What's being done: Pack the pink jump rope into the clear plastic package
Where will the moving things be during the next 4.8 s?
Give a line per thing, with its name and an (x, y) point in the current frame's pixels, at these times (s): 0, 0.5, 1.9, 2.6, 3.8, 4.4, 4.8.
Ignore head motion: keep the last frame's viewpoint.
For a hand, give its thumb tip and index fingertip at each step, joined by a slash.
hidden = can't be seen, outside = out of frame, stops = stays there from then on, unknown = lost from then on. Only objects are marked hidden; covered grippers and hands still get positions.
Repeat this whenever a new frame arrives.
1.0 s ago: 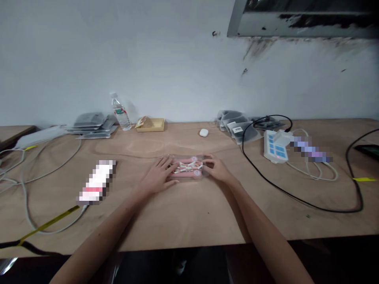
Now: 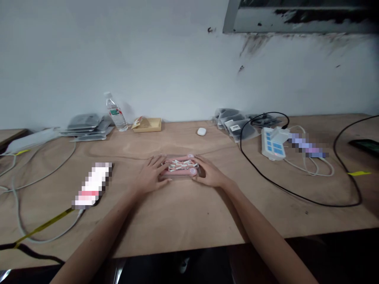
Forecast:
pink beaded jump rope: (181, 166) (184, 165) (191, 164) (196, 161) (180, 169) (176, 169) (175, 169)
clear plastic package: (179, 166) (178, 166) (175, 166) (163, 151) (167, 144) stops
left hand: (170, 180)/(172, 162) (170, 178)/(170, 162) (170, 177)/(169, 163) (154, 160)/(154, 156) (167, 169)/(168, 157) (172, 177)/(172, 163) (171, 177)/(169, 163)
right hand: (193, 177)/(189, 158) (197, 173)/(192, 157) (197, 173)/(194, 156) (200, 170)/(199, 157) (181, 170)/(181, 163) (187, 166)/(184, 158) (185, 183)/(180, 161)

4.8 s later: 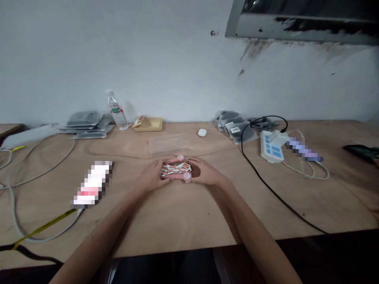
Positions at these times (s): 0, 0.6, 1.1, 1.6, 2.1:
right hand: (185, 183)/(181, 161) (182, 178)/(178, 161) (180, 178)/(179, 157) (180, 177)/(181, 156) (182, 172)/(181, 155)

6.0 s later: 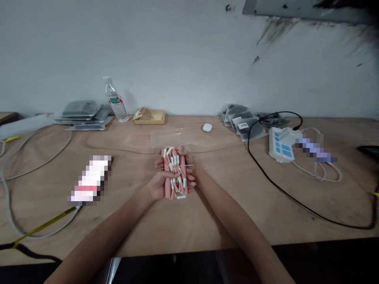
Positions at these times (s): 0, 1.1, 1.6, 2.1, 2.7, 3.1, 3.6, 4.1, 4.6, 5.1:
left hand: (180, 175)/(190, 171) (181, 175)/(191, 172) (181, 174)/(191, 172) (178, 173)/(181, 173) (184, 177)/(176, 165) (174, 176)/(175, 162) (171, 171)/(170, 156) (172, 176)/(169, 157) (166, 177)/(163, 156) (170, 179)/(169, 162)
right hand: (171, 150)/(160, 166) (169, 151)/(161, 162) (173, 147)/(162, 161) (177, 146)/(165, 143) (187, 167)/(184, 154) (184, 176)/(183, 154) (184, 172)/(183, 153) (184, 177)/(183, 155) (187, 175)/(184, 154) (187, 175)/(185, 156)

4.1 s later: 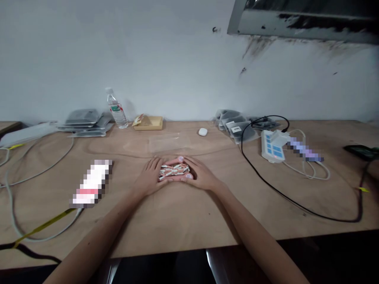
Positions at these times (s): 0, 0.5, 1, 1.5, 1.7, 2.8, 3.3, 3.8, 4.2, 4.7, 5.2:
pink beaded jump rope: (175, 170) (172, 169) (174, 170) (174, 172) (174, 172) (186, 169) (186, 166) (182, 165) (185, 165) (178, 166) (178, 165)
clear plastic package: (168, 143) (168, 143) (168, 143) (168, 143) (168, 143) (153, 156) (159, 165) (165, 166) stops
left hand: (170, 178)/(167, 160) (164, 179)/(161, 160) (168, 181)/(167, 165) (165, 168)/(164, 154) (165, 165)/(163, 151) (150, 160)/(150, 153) (157, 167)/(159, 158) (169, 175)/(163, 159) stops
right hand: (182, 179)/(180, 158) (184, 176)/(181, 157) (185, 177)/(182, 158) (176, 184)/(174, 161) (177, 183)/(172, 163) (191, 179)/(186, 162) (190, 175)/(187, 157) (192, 163)/(190, 151) (201, 172)/(198, 155) (189, 170)/(188, 155) (190, 178)/(189, 156)

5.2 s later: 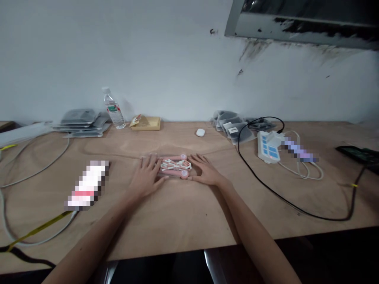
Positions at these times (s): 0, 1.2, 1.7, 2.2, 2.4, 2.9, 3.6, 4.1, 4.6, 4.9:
pink beaded jump rope: (175, 166) (169, 167) (168, 166) (166, 165) (166, 165) (165, 162) (166, 164) (166, 163) (169, 169) (171, 169)
clear plastic package: (163, 166) (166, 167) (166, 166) (165, 165) (165, 165) (165, 163) (166, 165) (167, 165) (172, 169) (174, 170)
left hand: (167, 177)/(162, 160) (171, 178)/(165, 161) (171, 176)/(165, 161) (170, 174)/(164, 159) (170, 175)/(164, 159) (167, 172)/(164, 158) (167, 174)/(164, 161) (155, 165)/(155, 159) (157, 170)/(160, 160) (155, 173)/(159, 161)
right hand: (188, 179)/(187, 157) (179, 177)/(178, 159) (180, 173)/(180, 159) (185, 167)/(181, 157) (183, 170)/(177, 160) (185, 163)/(180, 157) (178, 175)/(179, 159) (187, 165)/(185, 163) (187, 171)/(183, 159) (186, 171)/(182, 160)

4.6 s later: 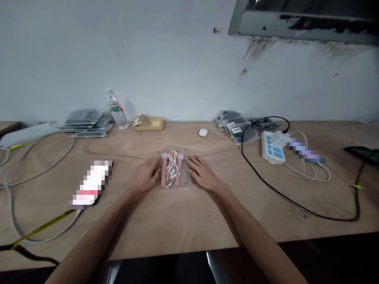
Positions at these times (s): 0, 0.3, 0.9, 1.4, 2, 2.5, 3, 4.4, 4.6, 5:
left hand: (159, 170)/(162, 160) (158, 173)/(161, 161) (161, 174)/(162, 163) (160, 173)/(162, 163) (162, 170)/(163, 163) (157, 167)/(158, 162) (168, 174)/(161, 161) (172, 176)/(166, 158) (171, 179)/(166, 159) (170, 183)/(167, 160)
right hand: (190, 171)/(185, 159) (189, 172)/(184, 160) (191, 171)/(186, 159) (191, 171)/(187, 161) (189, 172)/(186, 159) (187, 171)/(189, 155) (186, 175)/(182, 168) (187, 176)/(187, 157) (187, 180)/(184, 160) (185, 175)/(181, 163)

